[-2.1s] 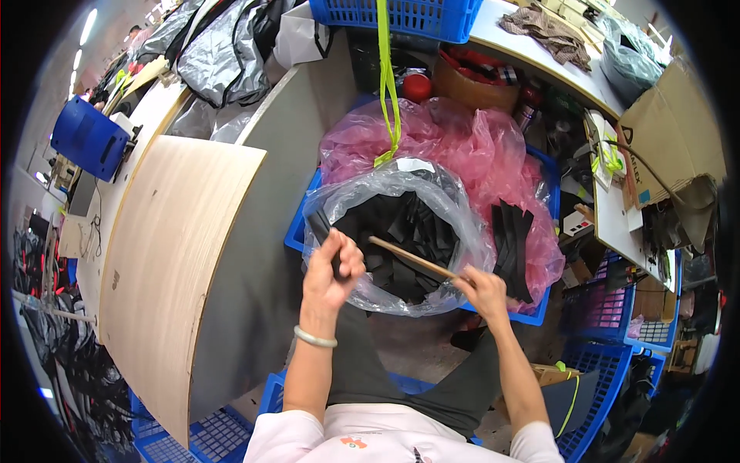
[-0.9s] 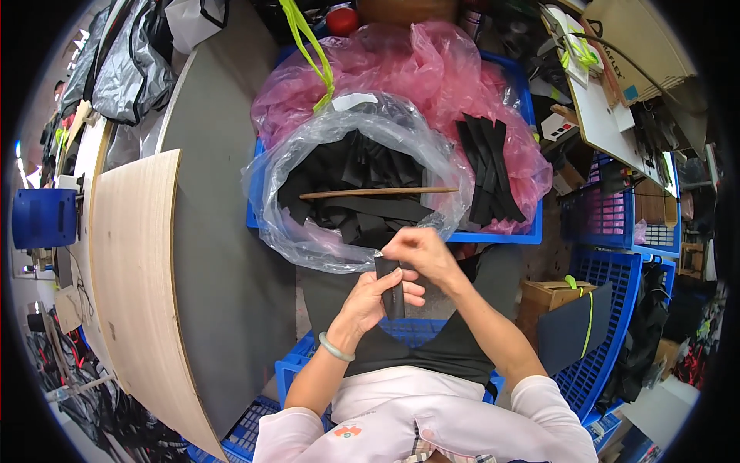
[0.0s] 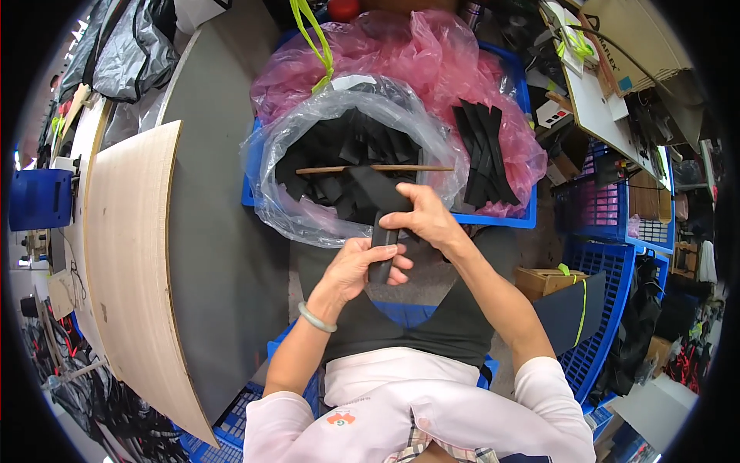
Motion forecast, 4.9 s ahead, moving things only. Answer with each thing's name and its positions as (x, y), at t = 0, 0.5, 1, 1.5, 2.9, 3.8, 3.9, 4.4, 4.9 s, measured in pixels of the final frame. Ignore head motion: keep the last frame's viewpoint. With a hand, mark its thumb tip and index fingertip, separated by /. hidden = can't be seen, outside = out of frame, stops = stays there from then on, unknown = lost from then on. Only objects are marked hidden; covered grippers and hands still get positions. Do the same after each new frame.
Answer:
short black fabric sleeve: (383, 248) (385, 255) (413, 254) (401, 278) (355, 224) (382, 212) (385, 210) (423, 279) (423, 255)
long black webbing strap: (395, 201) (405, 215) (462, 274) (465, 288) (389, 255) (389, 219) (392, 217) (429, 285) (432, 238)
left hand: (391, 245)/(400, 251) (393, 244)/(409, 245) (422, 251)/(432, 237) (423, 263)/(432, 255) (394, 216)/(395, 210) (400, 196)/(413, 199) (411, 199)/(422, 203) (456, 285)/(475, 298) (459, 258)/(473, 264)
right hand: (389, 222)/(397, 213) (405, 231)/(418, 226) (483, 289)/(483, 281) (436, 278)/(446, 262) (413, 287)/(410, 264) (407, 276)/(404, 251) (405, 279)/(403, 255) (455, 217)/(452, 220) (451, 194)/(449, 197)

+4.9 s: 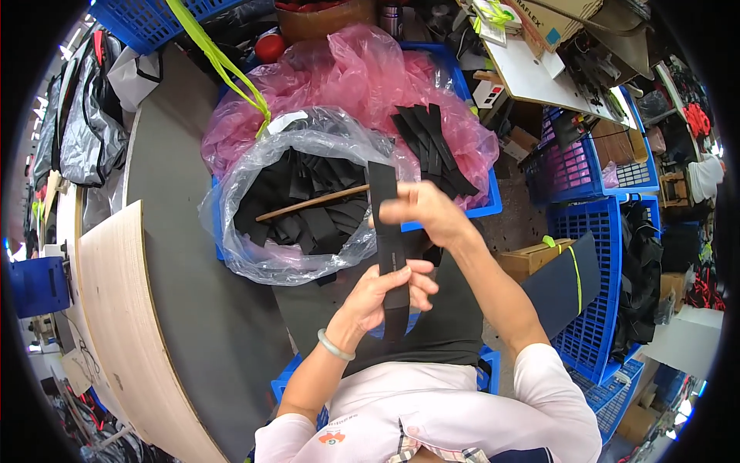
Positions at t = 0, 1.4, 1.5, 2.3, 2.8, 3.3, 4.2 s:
short black fabric sleeve: (393, 269) (433, 153) stops
long black webbing strap: (391, 252) (434, 156) stops
short black fabric sleeve: hidden hidden hidden (354, 298) (277, 319) hidden hidden
left hand: (411, 268)/(430, 269) (296, 199)/(289, 206) (294, 205)/(291, 213) (340, 291)/(355, 291) (270, 319)/(278, 322) (290, 365)/(296, 368) (328, 295)/(325, 290)
right hand: (386, 209)/(387, 212) (356, 199)/(355, 198) (353, 211)/(351, 208) (370, 299)/(363, 283) (487, 335)/(491, 336) (474, 371)/(478, 373) (523, 308)/(515, 302)

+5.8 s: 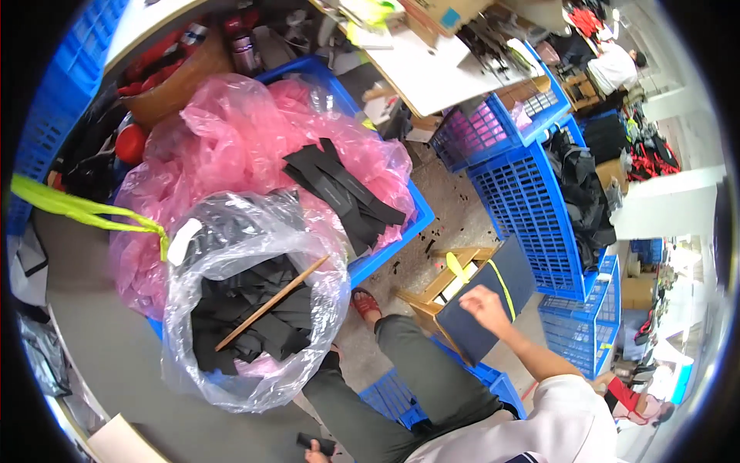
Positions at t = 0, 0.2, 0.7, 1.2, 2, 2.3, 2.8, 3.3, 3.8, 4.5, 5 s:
short black fabric sleeve: (316, 443) (341, 438) (391, 424) (434, 406) (398, 399) (377, 406) (335, 418) (366, 411) (394, 401) (404, 414) (396, 344)
wooden stool with dark padded seat: (476, 299) (491, 278) (405, 336) stops
large blue plastic crate: (434, 394) (434, 394) (411, 426) (406, 428) outside stops
left hand: (316, 440)/(316, 437) (363, 436)/(368, 433) (467, 340)/(468, 341) (446, 384)/(446, 384) (398, 394)/(405, 388) (406, 393)/(407, 386) (332, 420)/(335, 412) (380, 413)/(376, 408) (398, 403)/(389, 399) (387, 416)/(391, 409) (379, 343)/(396, 322)
right hand: (465, 307)/(465, 305) (513, 287)/(516, 276) (518, 201)/(515, 192) (502, 218)/(500, 212) (420, 279)/(421, 276) (376, 276)/(378, 275) (465, 253)/(463, 257) (469, 315)/(463, 302) (474, 307)/(472, 304) (434, 352)/(426, 350) (427, 327)/(414, 321)

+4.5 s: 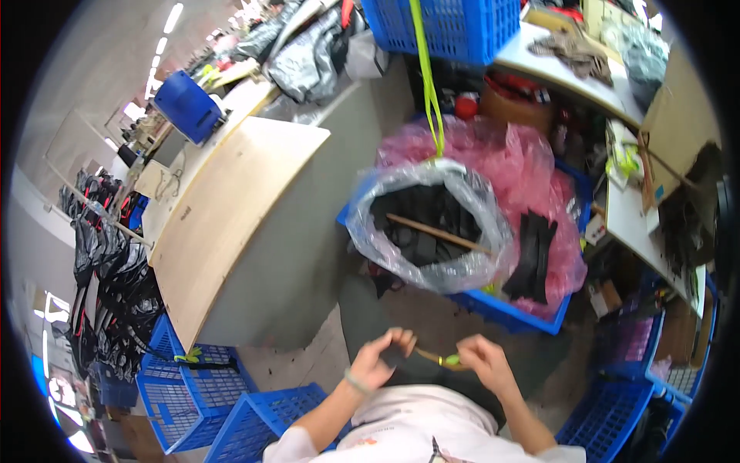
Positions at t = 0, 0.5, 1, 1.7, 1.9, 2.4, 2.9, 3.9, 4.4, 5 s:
short black fabric sleeve: (394, 354) (468, 305) (441, 308) (436, 304) (447, 304) (471, 289) (456, 283) (461, 337) (479, 305) (468, 310)
left hand: (390, 336)/(397, 340) (464, 292)/(486, 294) (433, 295)/(456, 293) (433, 292)/(453, 286) (449, 293)/(470, 288) (461, 290)/(448, 275) (460, 285)/(454, 277) (454, 330)/(456, 330) (469, 321)/(471, 316) (456, 316)/(465, 316)
right hand: (465, 354)/(463, 350) (491, 323)/(490, 313) (461, 328)/(466, 307) (454, 319)/(458, 299) (466, 315)/(468, 309) (491, 296)/(488, 289) (455, 287)/(455, 280) (468, 327)/(462, 333) (482, 323)/(488, 316) (475, 324)/(482, 311)

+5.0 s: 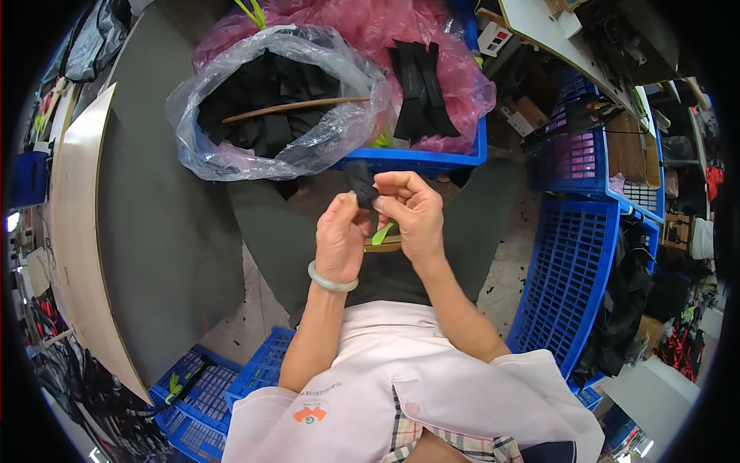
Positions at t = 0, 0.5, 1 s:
short black fabric sleeve: (362, 185) (365, 192) (361, 164)
left hand: (350, 201)/(362, 196) (360, 192)/(362, 209) (354, 170)/(353, 180)
right hand: (379, 200)/(381, 180) (384, 199)/(386, 182) (370, 190)/(365, 154)

